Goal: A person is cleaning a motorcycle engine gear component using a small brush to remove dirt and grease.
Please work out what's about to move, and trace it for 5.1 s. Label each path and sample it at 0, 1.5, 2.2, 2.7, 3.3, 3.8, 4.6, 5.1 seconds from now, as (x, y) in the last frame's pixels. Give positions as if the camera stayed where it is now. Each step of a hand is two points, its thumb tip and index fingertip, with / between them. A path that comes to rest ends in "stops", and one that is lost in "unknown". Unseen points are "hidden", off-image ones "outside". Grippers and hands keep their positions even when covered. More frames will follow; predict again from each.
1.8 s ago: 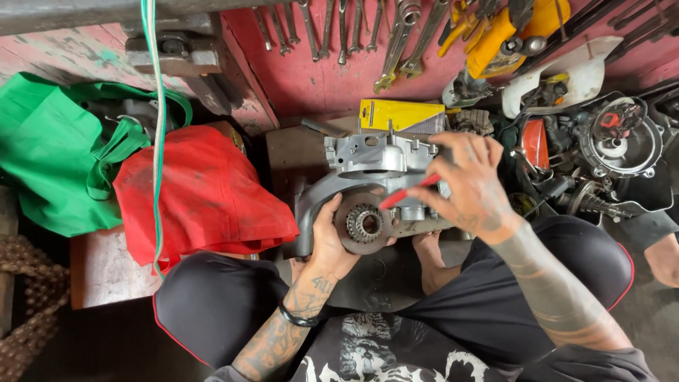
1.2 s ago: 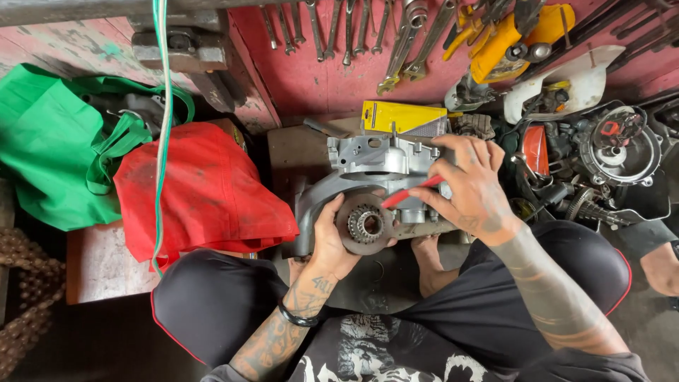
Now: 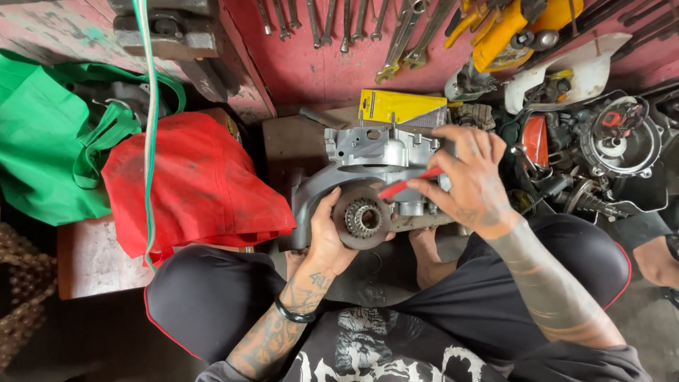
small red brush: (412, 181) (399, 196) (414, 175) (390, 221) (394, 223) (421, 178) (393, 221) (399, 210)
left hand: (338, 187)/(376, 185) (336, 189)/(376, 188) (333, 188)/(367, 184) (328, 188)/(366, 183) (323, 187)/(360, 182) (325, 189)/(360, 182) (328, 188)/(365, 183) (330, 190)/(366, 185)
right hand: (400, 192)/(430, 180) (394, 199)/(422, 187) (401, 184)/(430, 176) (385, 218)/(412, 199) (389, 212)/(419, 197) (413, 189)/(437, 181) (392, 215)/(419, 201) (393, 208)/(421, 197)

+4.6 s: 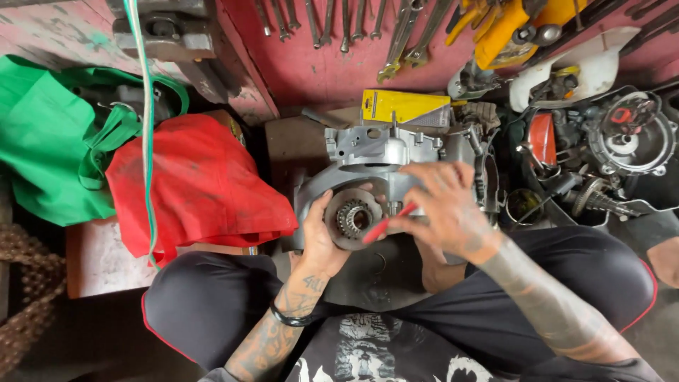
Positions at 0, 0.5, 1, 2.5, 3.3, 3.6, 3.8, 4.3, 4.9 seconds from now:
round metal gear with flange: (354, 219) (352, 222) (353, 220) (352, 220) (357, 227) (360, 222) (357, 223) (364, 231) (360, 232)
small red brush: (393, 221) (399, 209) (415, 178) (396, 185) (386, 199) (385, 207) (386, 211) (380, 224) (393, 200)
left hand: (327, 188)/(366, 182) (329, 190)/(366, 184) (330, 190)/(365, 185) (323, 187)/(367, 184) (327, 190)/(372, 197) (327, 194)/(375, 195) (327, 192)/(375, 191) (335, 199)/(378, 209) (331, 199)/(376, 206)
right hand: (391, 214)/(419, 200) (392, 208)/(421, 196) (406, 195)/(429, 184) (387, 195)/(414, 185) (380, 202)/(407, 192) (380, 208)/(406, 201) (381, 211)/(407, 202) (378, 214)/(406, 203) (381, 211)/(412, 197)

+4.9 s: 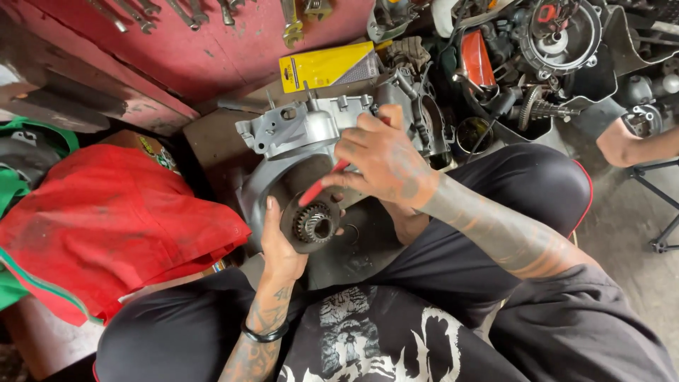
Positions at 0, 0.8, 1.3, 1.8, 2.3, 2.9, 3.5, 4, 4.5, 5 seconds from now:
small red brush: (326, 181) (321, 191) (323, 173) (319, 200) (318, 209) (323, 208) (318, 206) (331, 160) (328, 177) (330, 187)
left hand: (268, 198)/(319, 188) (264, 195)/(317, 188) (256, 192)/(310, 184) (258, 189)/(308, 178) (255, 192)/(307, 176) (258, 187)/(312, 174) (249, 190)/(310, 178) (275, 192)/(310, 177) (277, 198)/(304, 175) (290, 202)/(325, 184)
right hand: (315, 198)/(345, 171) (310, 202)/(341, 176) (307, 188)/(342, 164) (308, 202)/(338, 174) (308, 204)/(338, 178) (314, 199)/(343, 177) (311, 201)/(336, 176) (324, 170)/(348, 156) (318, 189)/(346, 167) (318, 198)/(352, 177)

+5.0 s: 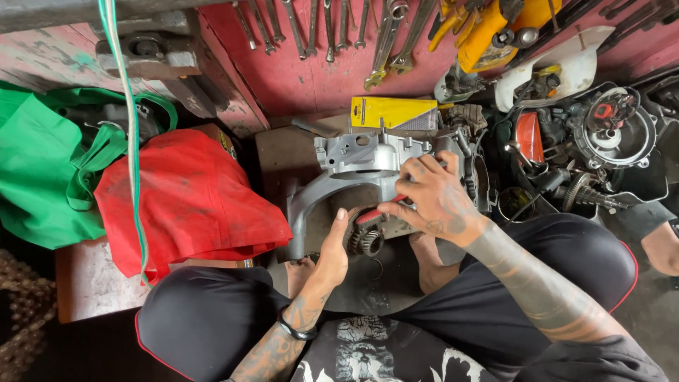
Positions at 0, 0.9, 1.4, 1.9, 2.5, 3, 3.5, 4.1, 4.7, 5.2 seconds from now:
round metal gear with flange: (365, 238) (351, 224) (346, 225) (337, 217) (342, 213) (339, 214) (339, 214) (332, 210) (336, 221) (352, 231)
small red brush: (385, 208) (377, 215) (388, 199) (365, 216) (377, 215) (367, 222) (372, 228) (368, 215) (385, 189) (366, 201)
left hand: (347, 211)/(377, 205) (316, 192)/(366, 192) (310, 193)/(351, 192) (314, 194)/(340, 186) (336, 200)/(344, 180) (333, 201)/(344, 181) (334, 206)/(344, 184) (298, 193)/(332, 174) (301, 200)/(344, 180) (309, 201)/(360, 200)
right hand: (373, 214)/(407, 205) (371, 209)/(399, 196) (380, 198)/(411, 187) (373, 216)/(382, 212) (389, 216)/(381, 211) (376, 223)/(376, 220) (377, 230)/(381, 225) (386, 208)/(368, 199) (396, 186)/(398, 180) (376, 192)/(375, 187)

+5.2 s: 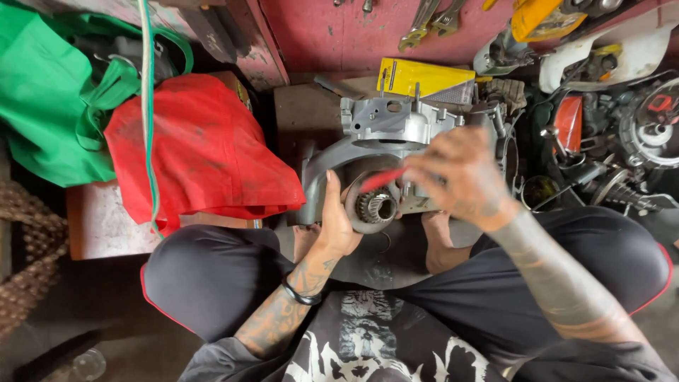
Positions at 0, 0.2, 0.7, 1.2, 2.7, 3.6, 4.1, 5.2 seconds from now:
round metal gear with flange: (372, 205) (371, 202) (371, 194) (369, 193) (368, 193) (368, 188) (361, 189) (356, 172)
small red brush: (394, 175) (378, 201) (413, 167) (406, 179) (414, 160) (411, 183) (390, 202) (418, 158)
left hand: (330, 169)/(384, 173) (331, 168)/(383, 164) (336, 175)/(377, 159) (331, 171)/(373, 159) (337, 165)/(374, 161) (351, 169)/(371, 155) (347, 166)/(364, 153) (356, 178)/(353, 167)
right hand: (407, 166)/(406, 160) (396, 179)/(394, 177) (423, 161)/(432, 167) (415, 176)/(421, 185) (412, 172)/(425, 164) (413, 182)/(426, 173) (398, 193)/(411, 184) (422, 157)/(437, 156)

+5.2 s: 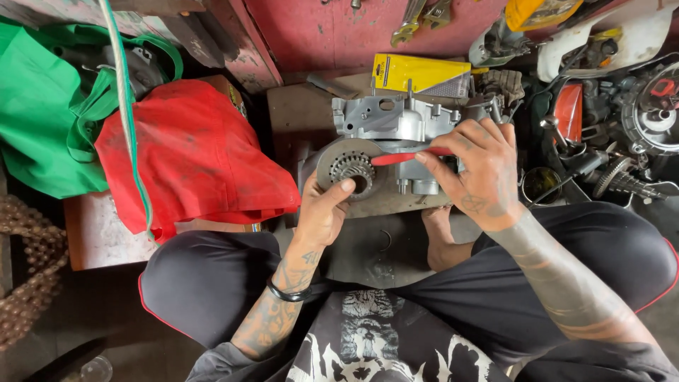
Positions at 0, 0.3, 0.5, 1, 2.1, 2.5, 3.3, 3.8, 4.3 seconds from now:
round metal gear with flange: (350, 171) (380, 187) (385, 193) (355, 166) (385, 198) (378, 199) (383, 200) (380, 199) (388, 199)
small red brush: (412, 156) (401, 165) (395, 177) (387, 189) (397, 184) (382, 199) (415, 157) (430, 145) (420, 177)
left hand: (350, 177)/(347, 166) (390, 204)/(382, 178) (397, 212)/(388, 189) (342, 169)/(344, 160) (402, 223)/(388, 193) (395, 218)/(381, 195) (397, 218)/(387, 197) (395, 217)/(381, 195) (396, 216)/(384, 177)
right hand: (416, 155)/(431, 153) (406, 159)/(420, 157) (402, 167)/(419, 164) (393, 180)/(407, 174) (403, 176)/(416, 168) (388, 186)/(405, 177) (417, 159)/(434, 155) (438, 144)/(445, 141) (405, 181)/(408, 189)

